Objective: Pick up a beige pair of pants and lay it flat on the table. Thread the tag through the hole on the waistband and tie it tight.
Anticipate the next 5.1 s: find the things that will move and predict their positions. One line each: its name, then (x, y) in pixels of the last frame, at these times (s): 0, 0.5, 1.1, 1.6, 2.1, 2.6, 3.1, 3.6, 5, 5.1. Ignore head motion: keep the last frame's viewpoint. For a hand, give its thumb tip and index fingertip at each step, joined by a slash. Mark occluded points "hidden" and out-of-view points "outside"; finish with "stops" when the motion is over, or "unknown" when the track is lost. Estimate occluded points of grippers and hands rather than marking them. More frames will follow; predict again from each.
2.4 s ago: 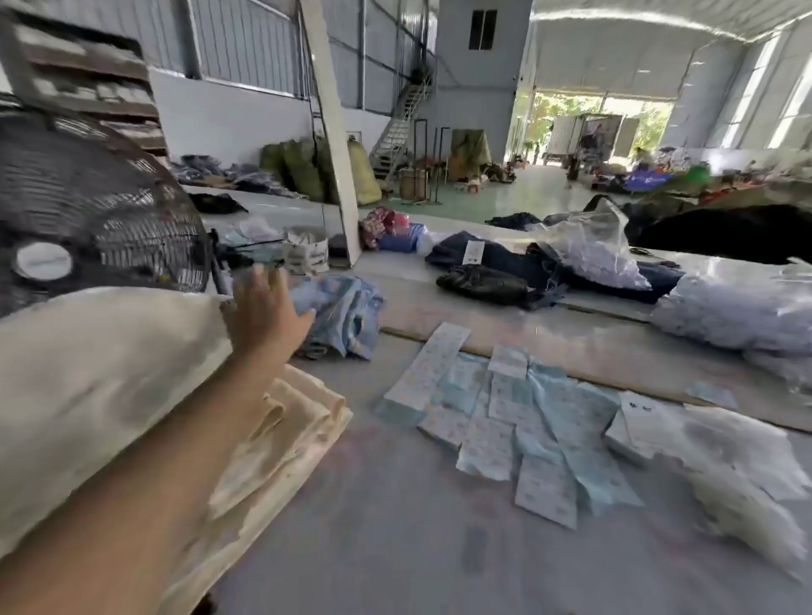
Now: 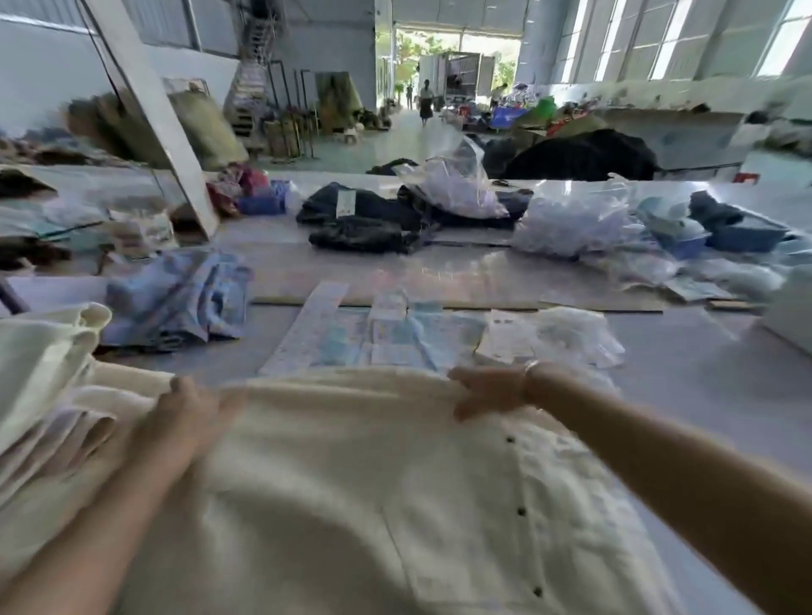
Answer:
beige pants: hidden (378, 516) (346, 523) (321, 521) (324, 521) (328, 522) (319, 520) (327, 527) (367, 457) (367, 457)

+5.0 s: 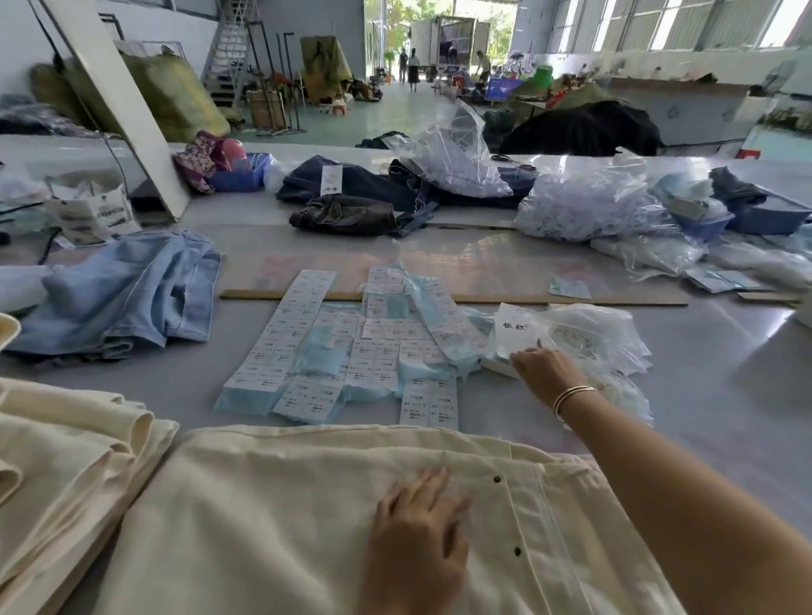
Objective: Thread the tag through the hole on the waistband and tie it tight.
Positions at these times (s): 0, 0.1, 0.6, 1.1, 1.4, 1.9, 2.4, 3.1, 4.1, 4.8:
white hang tag: (518, 334) (518, 334) (525, 346) (401, 467) (401, 470) (413, 481) (412, 482) (412, 482) (415, 456) (424, 495)
small white sticker: hidden hidden hidden hidden hidden hidden (415, 388) (414, 386) (509, 418) (431, 488)
left hand: (473, 575)/(481, 523) (473, 566)/(481, 520) (447, 466)/(456, 466) (394, 424)/(398, 433) (403, 437)/(393, 443) (418, 441)/(415, 403) (417, 441)/(413, 412) (418, 440)/(415, 412) (401, 422)/(409, 415) (404, 457)/(425, 464)
right hand: (522, 356)/(520, 363) (523, 352)/(526, 362) (519, 343)/(523, 345) (422, 419)/(415, 419) (416, 389)/(410, 377) (415, 387)/(409, 372) (404, 391)/(409, 397) (405, 389)/(411, 395) (516, 428)/(514, 430) (436, 502)/(429, 490)

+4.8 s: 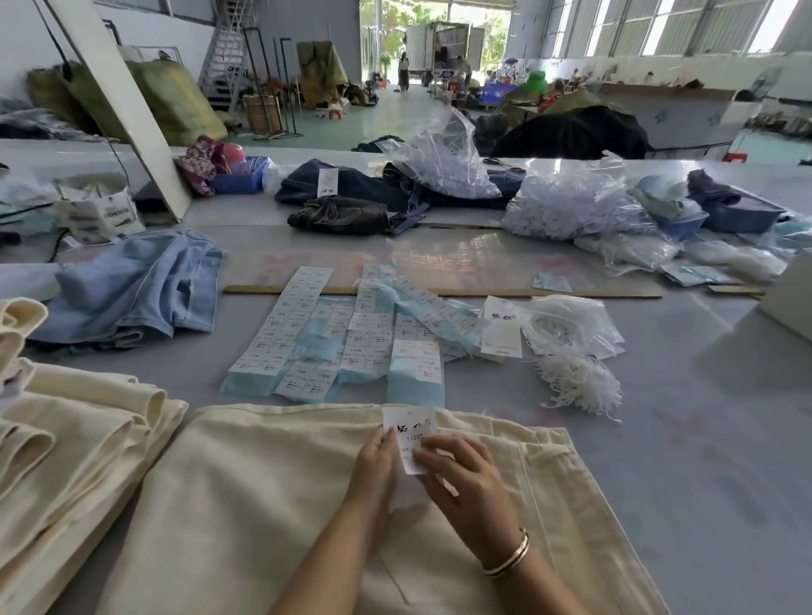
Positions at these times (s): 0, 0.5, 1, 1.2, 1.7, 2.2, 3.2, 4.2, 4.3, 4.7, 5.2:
white hang tag: (410, 454) (407, 458) (411, 453) (420, 453) (433, 438) (449, 462) (434, 476) (434, 476) (434, 476) (432, 464) (435, 445)
small white sticker: (416, 449) (411, 465) (412, 462) (420, 458) (433, 451) hidden hidden (427, 467) (427, 467) (428, 467) hidden
white tag string: hidden hidden hidden hidden hidden hidden (511, 366) (454, 382) (442, 406) (407, 434) hidden
left hand: (394, 429)/(413, 435) (405, 430)/(416, 431) (410, 427)/(423, 429) (418, 419)/(430, 415) (415, 415)/(424, 420) (434, 459)/(427, 414) (510, 366)/(499, 342) (450, 380)/(453, 393) (432, 402)/(436, 412) (405, 436)/(415, 431) (434, 436)/(423, 420)
right hand: (420, 459)/(415, 452) (411, 482)/(403, 472) (399, 499)/(400, 453) (425, 445)/(411, 432) (430, 484)/(419, 447) (548, 399)/(544, 397) (508, 358)/(505, 362) (465, 383)/(424, 408) (450, 385)/(426, 412) (436, 438)/(431, 473) (437, 405)/(456, 416)

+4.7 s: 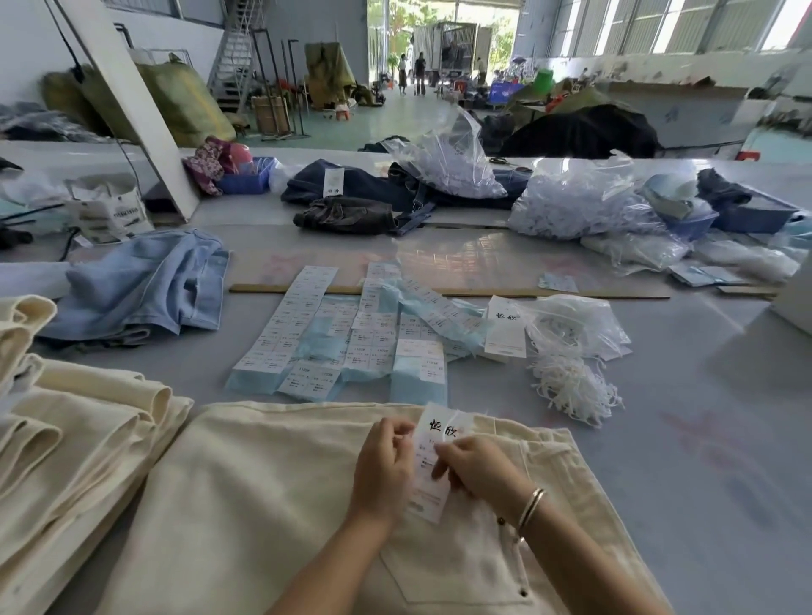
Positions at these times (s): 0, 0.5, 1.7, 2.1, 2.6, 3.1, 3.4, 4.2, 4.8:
white hang tag: (433, 463) (437, 445) (434, 425) (430, 432) (443, 435) (446, 441) (445, 441) (445, 439) (449, 481)
white tag string: (409, 434) hidden (469, 394) (465, 405) (470, 411) (470, 413) (468, 412) (468, 413) (473, 417)
left hand: (406, 435)/(417, 430) (436, 436)/(425, 420) (427, 415)/(438, 416) (418, 422)/(417, 406) (433, 427)/(437, 407) (442, 430)/(452, 412) (444, 431)/(460, 413) (439, 430)/(455, 412) (437, 415)/(474, 424)
right hand: (437, 438)/(433, 473) (440, 405)/(459, 416) (471, 401)/(472, 381) (465, 406)/(467, 411) (466, 414)/(469, 423) (465, 417)/(470, 426) (461, 416)/(466, 424) (461, 421)/(469, 428) (471, 422)/(473, 427)

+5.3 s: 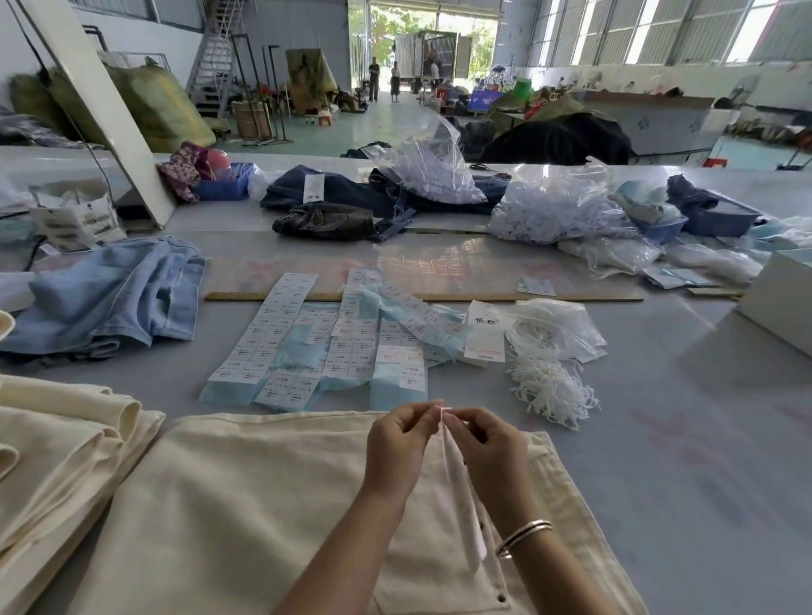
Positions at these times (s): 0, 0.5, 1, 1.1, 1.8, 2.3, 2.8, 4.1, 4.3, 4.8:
beige pants: (330, 514) (330, 514) (334, 510) (342, 512) (344, 518) (345, 523) (332, 522) stops
white hang tag: (463, 488) (480, 481) (564, 485) (558, 523) (510, 555) (510, 555) (514, 516) (499, 527) (492, 530) (493, 533)
small white sticker: hidden hidden (562, 490) (561, 522) (516, 543) (514, 543) (518, 512) hidden hidden hidden
white tag string: (443, 408) (460, 384) (570, 407) (561, 436) (518, 452) (515, 450) (519, 434) (481, 433) stops
left hand: (438, 410)/(445, 403) (457, 378)/(461, 384) (495, 440)/(503, 435) (517, 451)/(513, 443) (513, 443)/(517, 442) (508, 435)/(509, 438) (476, 407)/(483, 417) (475, 440)/(469, 439) stops
right hand: (445, 417)/(442, 417) (462, 390)/(457, 377) (565, 394)/(549, 396) (548, 420)/(541, 429) (516, 449)/(512, 461) (513, 447)/(507, 454) (561, 436)/(556, 421) (490, 431)/(496, 413) (486, 433)/(495, 413) (485, 433)/(502, 415)

